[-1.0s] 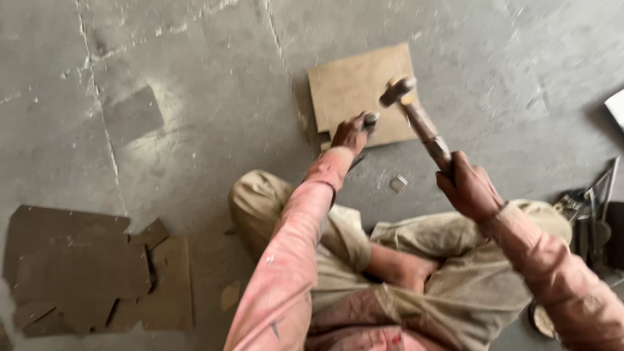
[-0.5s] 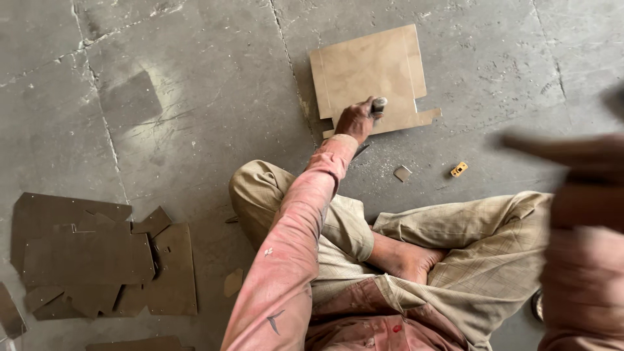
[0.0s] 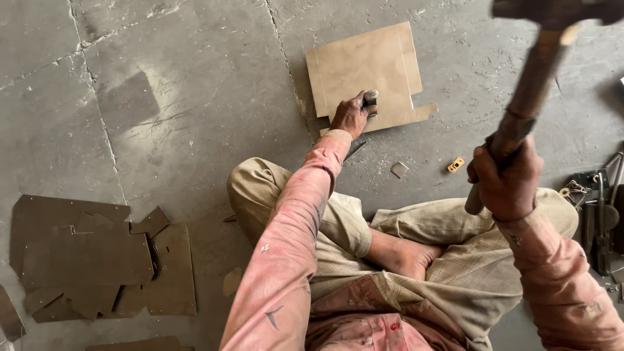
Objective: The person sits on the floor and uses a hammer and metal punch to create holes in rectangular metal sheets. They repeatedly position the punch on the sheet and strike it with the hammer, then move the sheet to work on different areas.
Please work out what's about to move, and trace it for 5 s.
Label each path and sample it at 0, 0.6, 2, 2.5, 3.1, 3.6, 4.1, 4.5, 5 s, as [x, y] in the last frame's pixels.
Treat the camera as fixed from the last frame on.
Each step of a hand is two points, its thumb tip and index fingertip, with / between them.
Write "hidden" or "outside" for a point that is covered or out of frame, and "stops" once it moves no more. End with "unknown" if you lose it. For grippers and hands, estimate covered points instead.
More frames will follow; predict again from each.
ball-peen hammer with wooden handle: [527, 93] [451, 97] [435, 82] [433, 81] [435, 87] [582, 126] [487, 88] [552, 126] [444, 112]
steel chisel punch: [370, 101] [366, 102] [343, 101] [347, 98] [349, 102] [357, 107] [346, 100] [357, 106] [358, 108]
left hand: [375, 107]/[369, 94] [373, 109]/[367, 94] [352, 102]/[345, 98] [354, 101]/[349, 92] [360, 105]/[353, 100] [362, 111]/[357, 101] [357, 103]/[349, 98] [364, 109]/[355, 101] [363, 109]/[356, 102]
right hand: [481, 149]/[493, 143] [446, 158]/[462, 154] [418, 116]/[429, 112] [416, 117]/[429, 113] [421, 126]/[439, 122] [543, 135]/[547, 123] [465, 146]/[477, 144] [444, 141]/[451, 139] [434, 145]/[442, 140]

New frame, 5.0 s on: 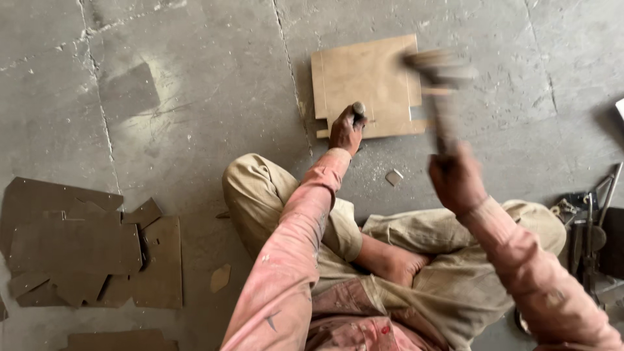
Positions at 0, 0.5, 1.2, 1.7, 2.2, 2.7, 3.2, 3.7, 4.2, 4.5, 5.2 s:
ball-peen hammer with wooden handle: [442, 122] [454, 139] [445, 146] [452, 138] [568, 174] [537, 90] [438, 118] [420, 128] [459, 89] [446, 52] [439, 61]
steel chisel punch: [359, 114] [360, 107] [369, 103] [365, 102] [371, 104] [365, 101] [365, 103] [373, 104] [315, 126] [316, 100] [335, 73]
tan notched metal sheet: [368, 88] [368, 88] [368, 88] [368, 88] [368, 88] [368, 88] [368, 88] [368, 88] [370, 80] [365, 54] [362, 65]
left hand: [364, 115]/[358, 107] [369, 106]/[361, 95] [377, 109]/[370, 97] [373, 104]/[365, 93] [376, 110]/[373, 100] [376, 105]/[369, 97] [375, 103]/[366, 93] [382, 112]/[375, 101] [331, 125]/[325, 137] [333, 102]/[328, 113] [347, 71]/[343, 69]
right hand: [430, 153]/[438, 149] [452, 176]/[462, 178] [442, 179]/[451, 183] [446, 175]/[455, 178] [529, 162]/[539, 155] [500, 148]/[511, 145] [448, 164]/[461, 156] [439, 165]/[450, 164] [424, 123]/[435, 119] [419, 93]/[431, 87] [417, 97]/[427, 92]

